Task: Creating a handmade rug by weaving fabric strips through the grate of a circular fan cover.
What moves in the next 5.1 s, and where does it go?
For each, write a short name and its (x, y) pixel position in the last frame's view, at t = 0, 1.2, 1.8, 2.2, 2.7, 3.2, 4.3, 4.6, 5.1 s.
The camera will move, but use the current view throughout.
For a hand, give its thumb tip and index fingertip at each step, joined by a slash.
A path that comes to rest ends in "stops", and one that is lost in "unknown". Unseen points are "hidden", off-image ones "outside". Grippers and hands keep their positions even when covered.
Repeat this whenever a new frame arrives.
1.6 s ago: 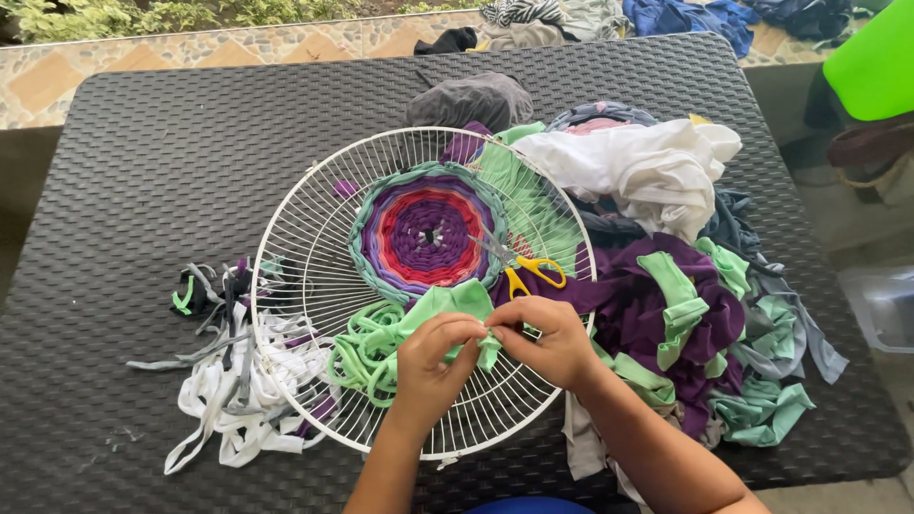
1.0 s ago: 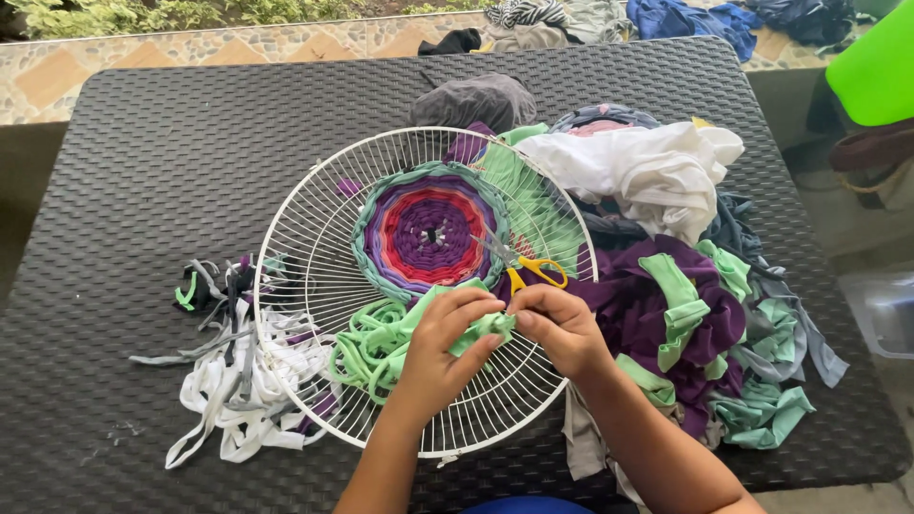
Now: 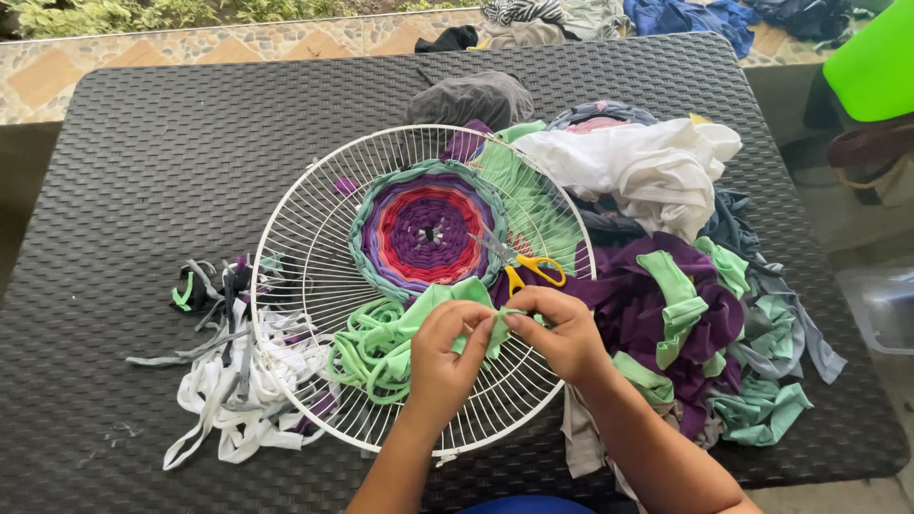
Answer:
light green fabric strip: (428, 326) (465, 308) (449, 312) (438, 348) (452, 300) (437, 317) (436, 313) (457, 318) (486, 278)
left hand: (492, 322)/(490, 314) (459, 331)/(461, 327) (366, 327)/(340, 343) (468, 302)/(455, 309) (390, 295)/(387, 271) (369, 282)/(357, 300) (358, 284)/(340, 305) (489, 266)/(475, 274) (413, 314)/(402, 316)
right hand: (513, 322)/(510, 316) (621, 206)/(611, 211) (671, 205)/(658, 206) (478, 328)/(483, 327) (670, 185)/(650, 185) (542, 256)/(539, 256) (605, 201)/(595, 208) (504, 288)/(503, 289) (744, 138)/(716, 147)

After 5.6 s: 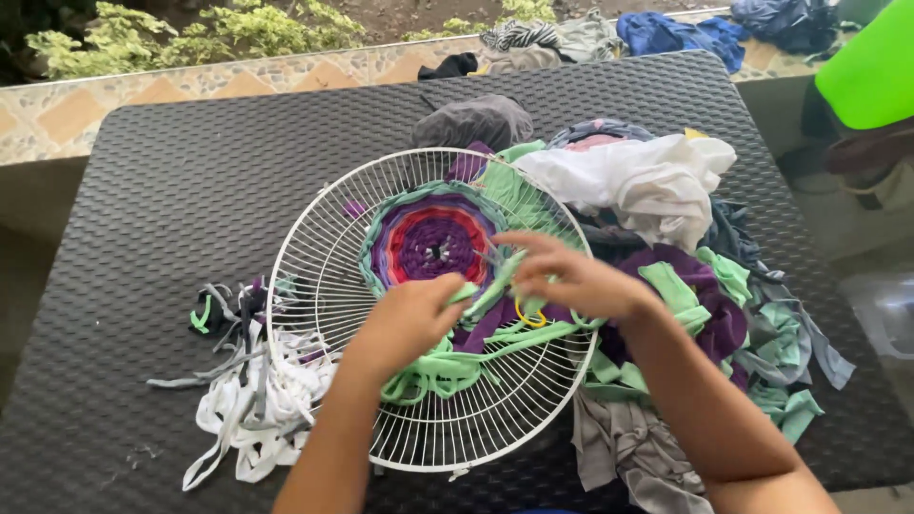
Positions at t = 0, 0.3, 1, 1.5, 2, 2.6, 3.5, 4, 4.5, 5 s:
light green fabric strip: (457, 343) (441, 319) (437, 353) (438, 338) (421, 337) (411, 339) stops
left hand: (467, 306)/(459, 295) (429, 291)/(440, 284) (439, 309)/(434, 323) (414, 318)/(408, 339) (292, 265)/(318, 271) (484, 318)/(485, 313) (509, 344)/(507, 332) (495, 333)/(492, 322) (496, 343)/(495, 324) (483, 338)/(478, 334)
right hand: (515, 289)/(512, 289) (581, 208)/(564, 214) (490, 286)/(499, 287) (530, 261)/(527, 276) (535, 274)/(533, 276) (526, 293)/(518, 297) (512, 313)/(505, 315) (509, 318)/(501, 323) (506, 337)/(497, 332) (496, 352)/(501, 343)

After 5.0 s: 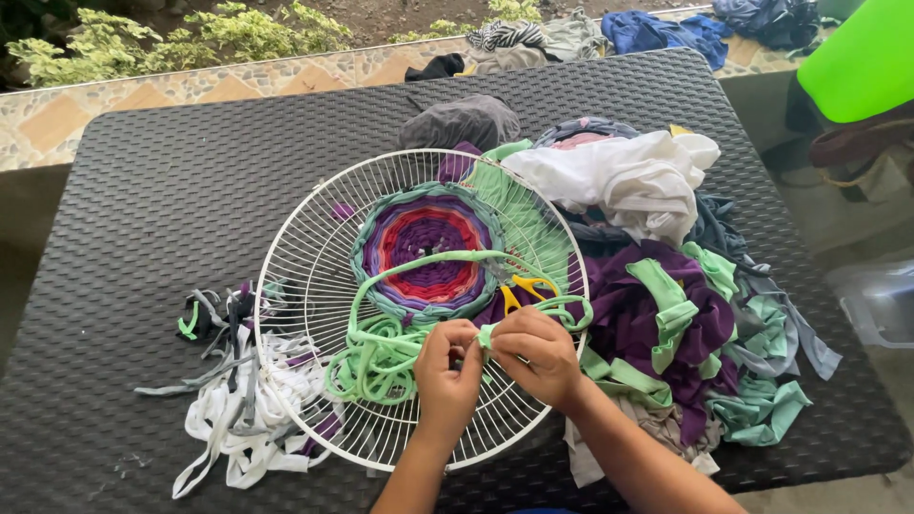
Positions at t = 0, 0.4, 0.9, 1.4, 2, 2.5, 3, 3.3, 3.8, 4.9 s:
light green fabric strip: (400, 347) (399, 347) (396, 346) (396, 345) (406, 350) (423, 342) (447, 341) (447, 338) (449, 354) (410, 355)
left hand: (478, 339)/(472, 336) (482, 348)/(487, 341) (484, 362)/(489, 353) (487, 361)/(491, 356) (485, 342)/(480, 347) (339, 329)/(347, 347) (435, 329)/(435, 347) (426, 330)/(420, 350) (457, 331)/(452, 348) (478, 330)/(482, 353)
right hand: (490, 353)/(496, 345) (500, 347)/(493, 335) (500, 354)/(500, 348) (506, 352)/(503, 341) (555, 307)/(544, 307) (725, 206)/(711, 209) (559, 271)/(536, 270) (670, 198)/(658, 204) (467, 342)/(476, 333) (497, 366)/(498, 355)

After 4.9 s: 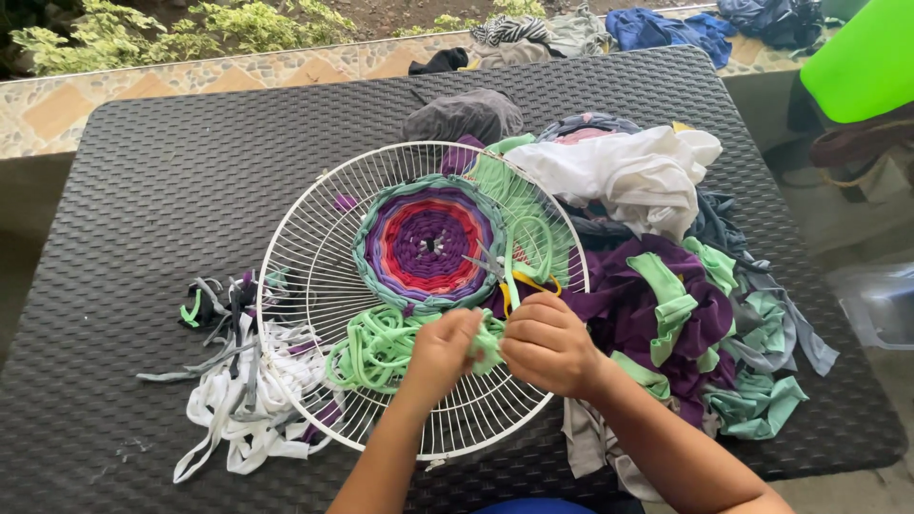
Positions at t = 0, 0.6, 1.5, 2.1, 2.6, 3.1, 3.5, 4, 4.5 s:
light green fabric strip: (414, 343) (419, 326) (459, 311) (439, 298) (455, 318) (475, 297) (450, 308) (445, 317) (432, 323)
left hand: (481, 320)/(485, 343) (372, 292)/(384, 304) (471, 314)/(458, 287) (351, 292)/(358, 305) (437, 347)/(431, 314) (461, 311)/(471, 321) (387, 314)/(397, 328) (364, 297)/(379, 310) (390, 293)/(391, 287)
right hand: (501, 354)/(503, 343) (597, 216)/(605, 192) (498, 321)/(495, 316) (638, 205)/(625, 210) (584, 244)/(575, 251) (629, 239)/(624, 252) (650, 228)/(644, 250) (523, 314)/(508, 297) (502, 309)/(493, 303)

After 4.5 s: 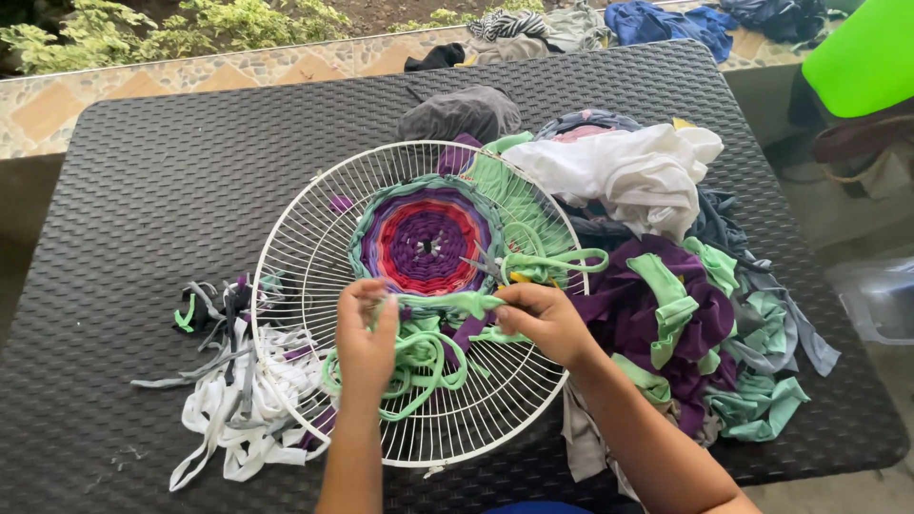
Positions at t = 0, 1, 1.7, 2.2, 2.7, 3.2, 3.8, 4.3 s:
light green fabric strip: (428, 328) (400, 348) stops
left hand: (386, 298)/(387, 292) (479, 325)/(476, 322) (482, 330)/(478, 327) (486, 334)/(487, 329) (494, 333)/(494, 326) (483, 343)/(481, 327) (488, 331)/(486, 322) (474, 322)/(475, 319)
right hand: (501, 313)/(491, 307) (493, 336)/(488, 319) (496, 335)/(500, 324) (502, 326)/(503, 324) (505, 320)/(505, 323) (501, 326)/(498, 334) (503, 323)/(503, 324) (499, 338)/(493, 327)

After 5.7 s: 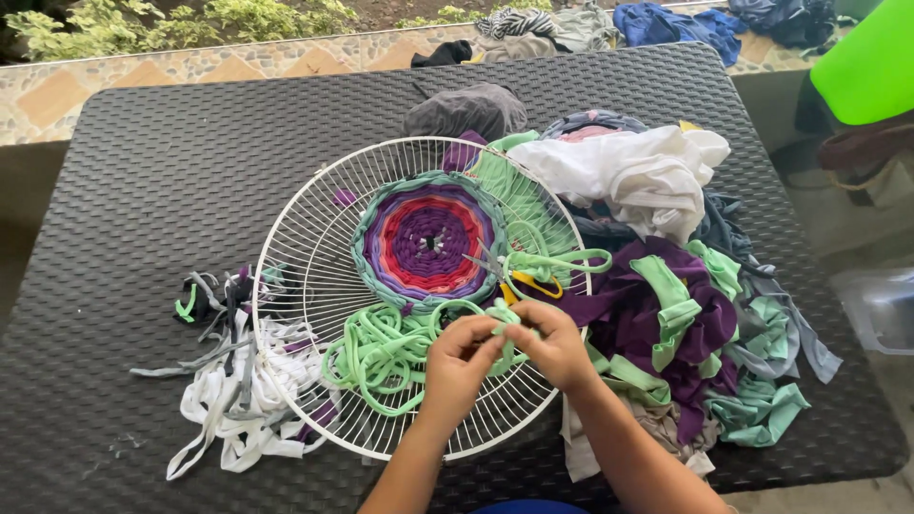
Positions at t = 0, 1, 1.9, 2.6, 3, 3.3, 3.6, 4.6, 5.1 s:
light green fabric strip: (403, 347) (461, 338) (410, 350) (406, 348) (405, 347) (405, 346) (408, 339) (440, 334) (427, 335)
left hand: (492, 334)/(495, 322) (468, 343)/(440, 355) (520, 361)/(520, 333) (497, 342)/(501, 341) (491, 346)/(496, 352) (494, 347)/(493, 343) (485, 354)/(476, 353) (417, 305)/(402, 330) (291, 303)/(323, 286)
right hand: (511, 330)/(507, 323) (567, 324)/(556, 303) (547, 324)/(539, 324) (513, 355)/(522, 333) (525, 349)/(526, 345) (515, 351)/(514, 337) (546, 329)/(550, 316) (627, 291)/(623, 261) (596, 308)/(586, 278)

